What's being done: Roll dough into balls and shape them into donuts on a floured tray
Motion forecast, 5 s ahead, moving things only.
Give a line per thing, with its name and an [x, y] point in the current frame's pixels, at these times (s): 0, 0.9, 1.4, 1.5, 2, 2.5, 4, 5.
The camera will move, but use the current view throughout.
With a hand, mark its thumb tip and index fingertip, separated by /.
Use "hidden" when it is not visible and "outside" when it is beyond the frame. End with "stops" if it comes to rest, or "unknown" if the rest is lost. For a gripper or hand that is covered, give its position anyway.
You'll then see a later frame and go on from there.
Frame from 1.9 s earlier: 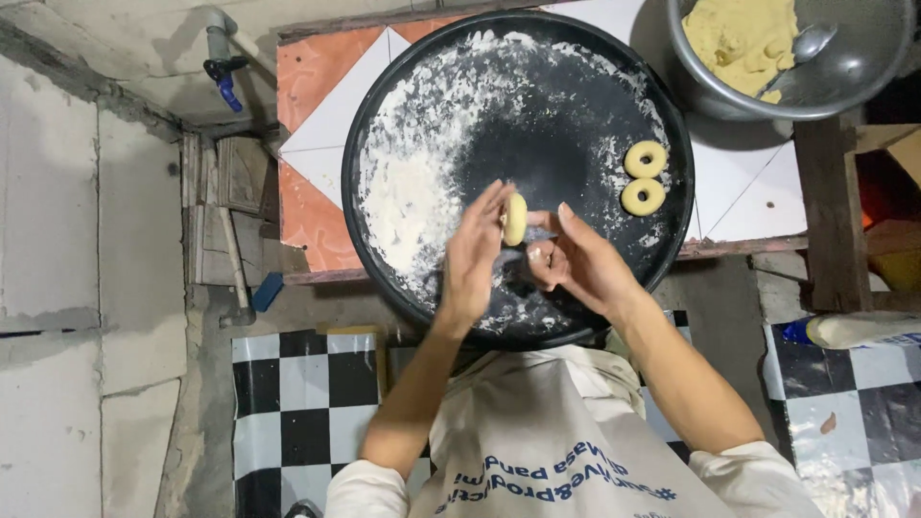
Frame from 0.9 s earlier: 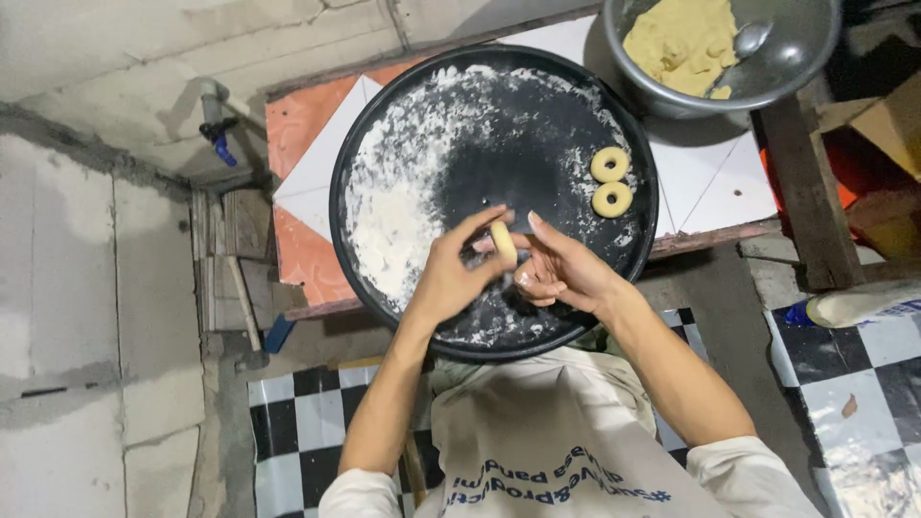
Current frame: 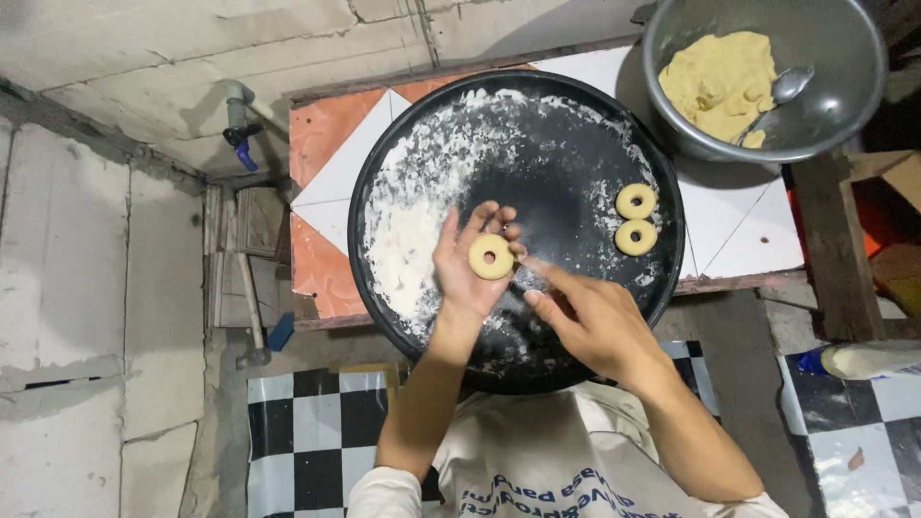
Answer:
yellow dough ring: [491, 258] [506, 272] [514, 271] [508, 258] [479, 264] [485, 267] [486, 265] [502, 238]
left hand: [450, 211]/[492, 206] [535, 317]/[529, 232] [537, 300]/[528, 267] [529, 315]/[503, 242] [455, 237]/[488, 232] [455, 239]/[497, 233] [466, 244]/[497, 231] [481, 255]/[497, 228]
right hand: [532, 303]/[526, 267] [541, 259]/[521, 303] [537, 241]/[529, 303] [533, 240]/[523, 292] [510, 304]/[512, 281] [494, 321]/[501, 292] [530, 274]/[488, 271] [522, 266]/[499, 249]

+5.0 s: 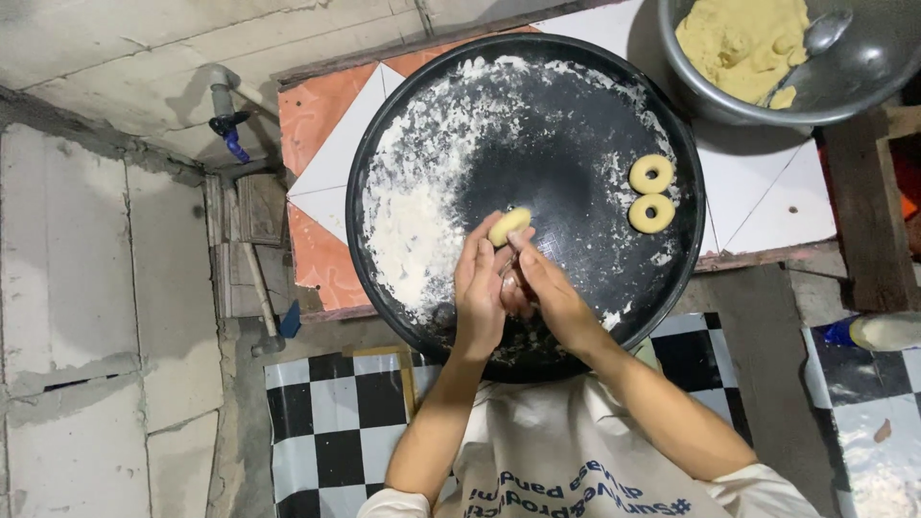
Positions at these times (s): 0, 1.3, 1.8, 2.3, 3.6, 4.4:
yellow dough ring: [508, 226] [483, 267] [495, 270] [491, 260] [491, 256] [529, 257]
left hand: [485, 247]/[502, 216] [459, 229]/[501, 216] [481, 230]/[519, 223] [474, 231]/[505, 222] [469, 223]/[511, 208] [536, 288]/[519, 230]
right hand: [530, 256]/[506, 235] [487, 270]/[492, 264] [510, 274]/[499, 261] [508, 266]/[497, 257] [508, 272]/[508, 283] [579, 231]/[513, 248]

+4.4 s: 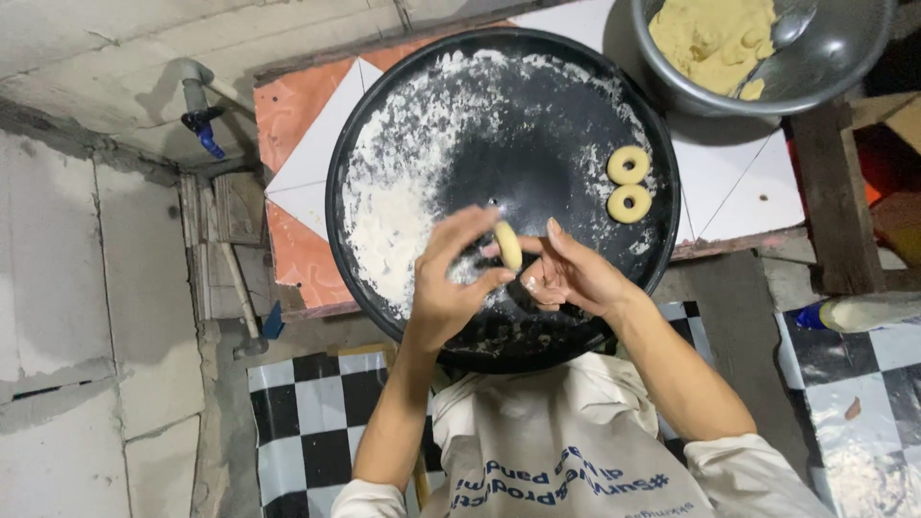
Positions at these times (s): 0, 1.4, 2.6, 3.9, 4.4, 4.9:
yellow dough ring: [508, 246] [507, 212] [514, 188] [516, 237] [548, 171] [489, 221]
left hand: [515, 275]/[497, 218] [486, 203]/[499, 197] [465, 259]/[455, 227] [530, 279]/[518, 210] [488, 251]/[480, 216] [443, 220]/[457, 208]
right hand: [556, 219]/[493, 238] [536, 197]/[506, 212] [492, 220]/[510, 204] [538, 204]/[533, 286] [525, 204]/[536, 197] [491, 223]/[497, 226]

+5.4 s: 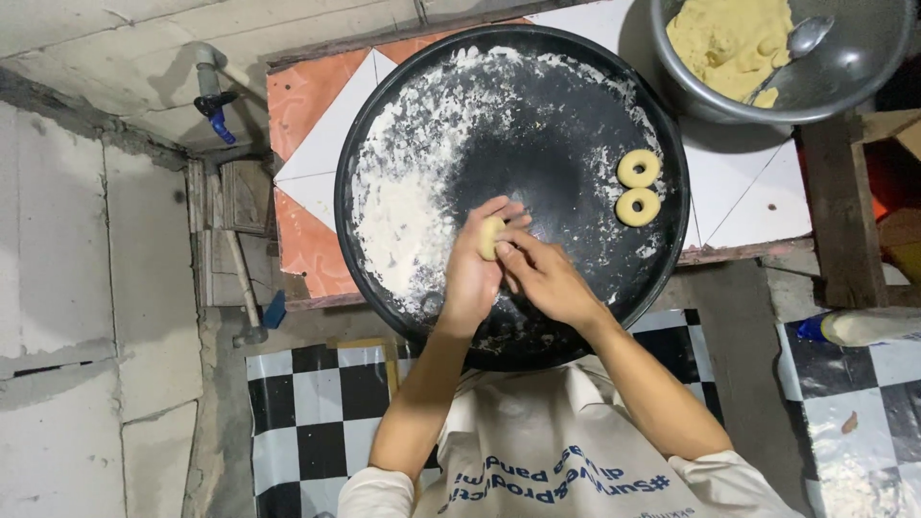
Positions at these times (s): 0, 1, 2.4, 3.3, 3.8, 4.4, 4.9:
yellow dough ring: [491, 237] [521, 248] [520, 235] [557, 164] [509, 189] [527, 231] [531, 183]
left hand: [473, 213]/[504, 199] [528, 284]/[528, 217] [527, 247]/[523, 216] [493, 259]/[486, 224] [494, 263]/[476, 233] [538, 259]/[533, 199] [491, 269]/[486, 239]
right hand: [502, 246]/[485, 242] [552, 208]/[538, 286] [553, 223]/[506, 239] [555, 182]/[532, 180] [498, 207]/[511, 194] [540, 212]/[514, 253] [508, 224]/[534, 198]

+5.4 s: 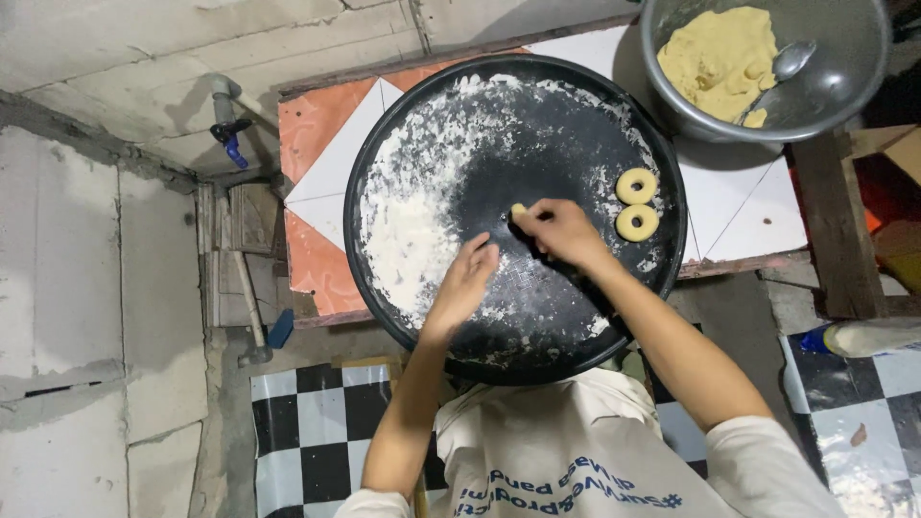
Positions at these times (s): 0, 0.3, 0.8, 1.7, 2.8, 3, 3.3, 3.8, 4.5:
yellow dough ring: [521, 216] [521, 241] [529, 247] [625, 151] [639, 151] stops
left hand: [491, 247]/[484, 237] [522, 244]/[527, 207] [547, 273]/[535, 219] [505, 292]/[505, 267] [693, 121]/[713, 42] [652, 119]/[666, 52] [660, 113]/[681, 41] [666, 116]/[661, 71] [671, 75]/[677, 78]
right hand: [518, 222]/[522, 226] [555, 225]/[514, 241] [554, 239]/[513, 255] [639, 172]/[643, 172] [714, 127]/[711, 17] [682, 145]/[687, 37] [692, 128]/[699, 18] [689, 115]/[693, 16] [677, 112]/[690, 17]

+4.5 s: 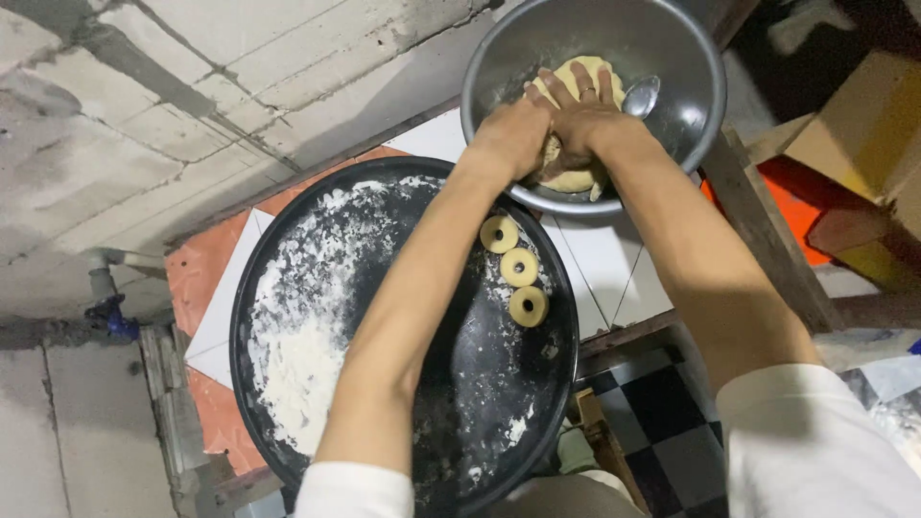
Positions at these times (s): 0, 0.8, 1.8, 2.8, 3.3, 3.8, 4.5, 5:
small lump of yellow dough: hidden hidden [519, 67] [383, 331] [398, 303] [406, 309] [416, 330] [407, 330]
left hand: [523, 153]/[531, 153] [540, 157]/[548, 132] [535, 65]/[542, 55] [376, 299]/[361, 281] [410, 327]/[394, 279] [419, 327]/[394, 286] [447, 354]/[418, 317] [412, 335]/[425, 326]
right hand: [547, 182]/[530, 85] [564, 174]/[532, 83] [537, 165]/[540, 91] [385, 363]/[378, 301] [417, 300]/[388, 287] [409, 311]/[398, 287] [425, 296]/[418, 324] [462, 301]/[454, 299]

